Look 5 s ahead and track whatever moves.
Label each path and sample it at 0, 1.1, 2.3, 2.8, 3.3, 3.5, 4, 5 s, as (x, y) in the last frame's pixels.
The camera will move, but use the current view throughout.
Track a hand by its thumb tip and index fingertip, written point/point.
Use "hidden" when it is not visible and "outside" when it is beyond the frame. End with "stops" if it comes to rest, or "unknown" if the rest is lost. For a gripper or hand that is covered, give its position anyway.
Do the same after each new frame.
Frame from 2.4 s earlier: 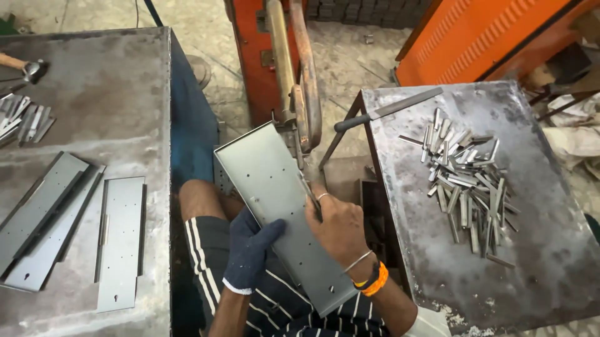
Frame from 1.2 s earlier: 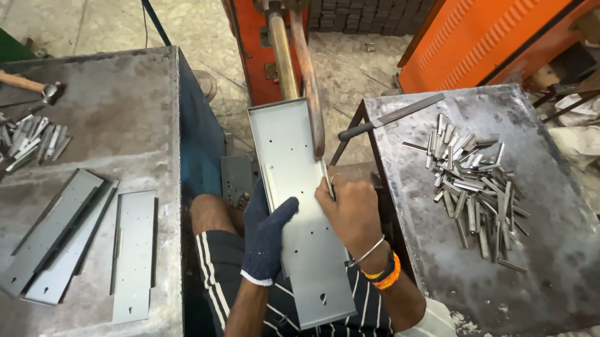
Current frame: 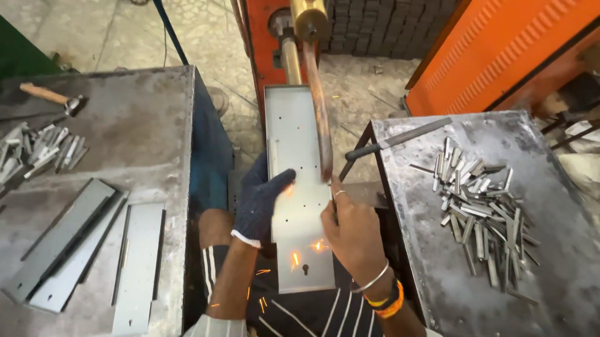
grey perforated metal plate: (298, 187) (160, 336) outside hidden hidden hidden hidden hidden
grey perforated metal plate: (140, 267) (140, 267) (136, 256) (115, 282) (250, 225) (300, 237) (319, 240) (326, 244)
small flat metal strip: hidden hidden (221, 261) (275, 226) hidden hidden hidden hidden
left hand: (291, 173)/(286, 148) (153, 331)/(137, 327) (171, 261)/(111, 256) (136, 277)/(122, 280) (233, 270)/(225, 264) (287, 231)/(282, 223) (303, 234)/(301, 229) (311, 235)/(315, 230)
right hand: (328, 205)/(331, 182) outside/(202, 336) (228, 266)/(229, 267) (281, 234)/(279, 228) (425, 209)/(428, 212) (468, 214)/(478, 205) (412, 216)/(435, 199) (337, 228)/(337, 223)

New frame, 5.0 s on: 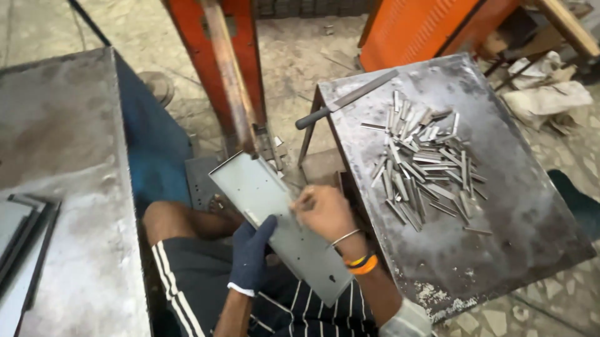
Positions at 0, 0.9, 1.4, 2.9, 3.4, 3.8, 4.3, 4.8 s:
grey perforated metal plate: (281, 227) (256, 238) (244, 234) (229, 179) (222, 179) (231, 192) (161, 266) outside
small flat metal strip: hidden (261, 221) (281, 205) (282, 169) hidden hidden hidden (141, 325)
narrow metal channel strip: hidden (243, 229) (227, 224) (210, 152) (216, 156) (220, 159) (155, 229) hidden
left hand: (270, 220)/(275, 214) (263, 232)/(266, 224) (250, 229)/(254, 219) (240, 167)/(236, 148) (233, 160)/(235, 139) (242, 173)/(240, 152) (180, 240)/(175, 229) outside
right hand: (295, 209)/(294, 203) (267, 229)/(257, 214) (277, 209)/(278, 192) (280, 181)/(280, 149) (275, 182)/(285, 178) (282, 197)/(288, 181) (206, 217)/(222, 220) (142, 330)/(168, 324)

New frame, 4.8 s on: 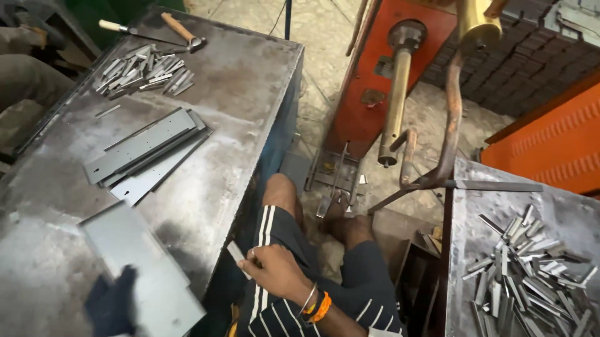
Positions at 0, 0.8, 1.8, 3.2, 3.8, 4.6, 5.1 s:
grey perforated metal plate: (142, 273) (80, 277) stops
grey perforated metal plate: (141, 146) (141, 146) (194, 191) (356, 231) (361, 236) (368, 241) (369, 244)
grey perforated metal plate: (157, 170) (157, 170) (208, 214) (219, 221) stops
small flat metal strip: (238, 258) (248, 249) (249, 241) hidden hidden (391, 233) (390, 231)
narrow metal channel strip: hidden hidden hidden hidden (475, 259) (346, 227) (342, 226)
left hand: (128, 271)/(124, 271) (184, 172)/(152, 145) (214, 202)/(181, 161) (343, 213)/(343, 205) (348, 218)/(347, 208) (357, 239)/(359, 229) (361, 237)/(359, 229)
right hand: (238, 263)/(254, 272) (251, 250)/(258, 264) (252, 244)/(257, 257) (454, 260)/(458, 268) (468, 265)/(469, 277) (390, 237)/(393, 234) (390, 240)/(400, 234)

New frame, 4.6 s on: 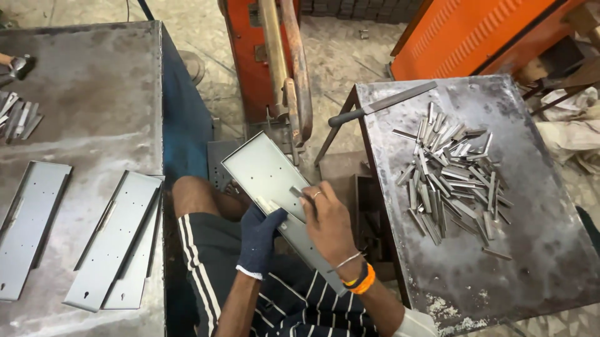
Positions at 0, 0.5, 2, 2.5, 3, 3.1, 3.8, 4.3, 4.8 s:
grey perforated metal plate: (286, 211) (285, 215) (292, 197) (284, 159) (286, 156) (282, 151) (270, 186) (190, 238) outside
small flat metal strip: (299, 195) (298, 194) (321, 163) (321, 164) hidden hidden hidden (225, 215) (176, 285)
narrow metal channel strip: (266, 205) (260, 207) (262, 172) (254, 130) (258, 125) (254, 118) (245, 165) hidden hidden
left hand: (281, 211)/(280, 200) (280, 209)/(278, 202) (289, 184)/(279, 160) (274, 145)/(265, 122) (275, 137)/(269, 112) (275, 140)/(270, 115) (258, 191)/(243, 162) (185, 241)/(162, 223) outside
right hand: (299, 200)/(302, 195) (302, 202)/(308, 193) (315, 166)/(319, 145) (315, 172)/(318, 141) (317, 167)/(318, 135) (315, 174)/(321, 155) (290, 170)/(307, 179) (226, 229)/(244, 228) (183, 290)/(193, 286)

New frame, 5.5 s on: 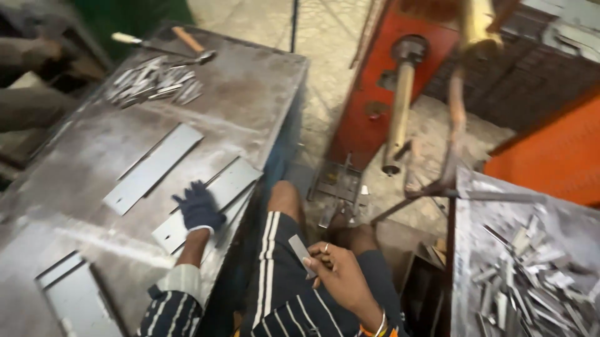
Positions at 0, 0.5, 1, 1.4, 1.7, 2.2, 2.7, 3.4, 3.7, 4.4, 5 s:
grey perforated metal plate: (208, 204) (215, 185) (277, 190) (364, 258) (374, 261) (366, 250) (374, 256) (402, 254) (409, 249) (407, 238) (412, 210)
small flat metal strip: (302, 255) (421, 253) (410, 258) (401, 263) (393, 267) (374, 247) (405, 245) (434, 246) (439, 231) hidden hidden
narrow metal channel strip: hidden hidden (487, 270) (468, 267) hidden hidden hidden (428, 222) (433, 217) (434, 215) (407, 212)
left hand: (225, 217)/(197, 181) (247, 217)/(222, 180) (289, 226)/(278, 217) (354, 237)/(351, 237) (366, 250)/(368, 246) (361, 253)/(362, 244) (361, 252)/(361, 245) (396, 234)/(394, 225) (399, 222)/(398, 214) (400, 210)/(399, 200) (411, 184)/(410, 167)
right hand: (308, 260)/(306, 258) (423, 257)/(421, 252) (474, 269)/(485, 278) (456, 267)/(456, 268) (387, 268)/(397, 261) (378, 255)/(381, 245) (400, 244)/(413, 231) (427, 241)/(435, 225) (432, 228)/(435, 218) (427, 236)/(443, 218) (425, 237)/(439, 212)

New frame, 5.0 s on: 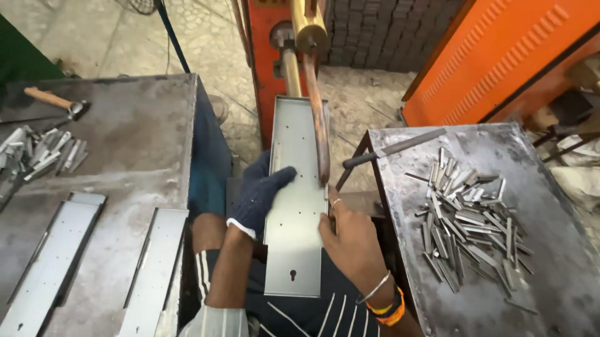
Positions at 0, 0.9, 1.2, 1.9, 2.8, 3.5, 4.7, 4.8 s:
grey perforated metal plate: (296, 197) (247, 242) (167, 293) outside hidden hidden hidden hidden
grey perforated metal plate: (155, 271) (155, 271) (155, 271) (155, 271) hidden hidden (309, 247) (309, 253)
small flat metal strip: hidden hidden (205, 281) (203, 287) hidden hidden (321, 237) (319, 236)
narrow metal channel strip: (299, 198) (271, 206) hidden hidden hidden hidden hidden hidden
narrow metal channel strip: hidden hidden hidden hidden hidden (426, 225) (301, 238) (303, 244)
left hand: (291, 170)/(290, 153) (239, 221)/(235, 202) (153, 282)/(142, 272) outside unknown
right hand: (321, 215)/(328, 185) (267, 229)/(284, 235) (210, 287)/(222, 289) (209, 291)/(208, 287) (353, 220)/(356, 220) (424, 232)/(432, 234) (315, 246)/(322, 235) (320, 241)/(323, 234)

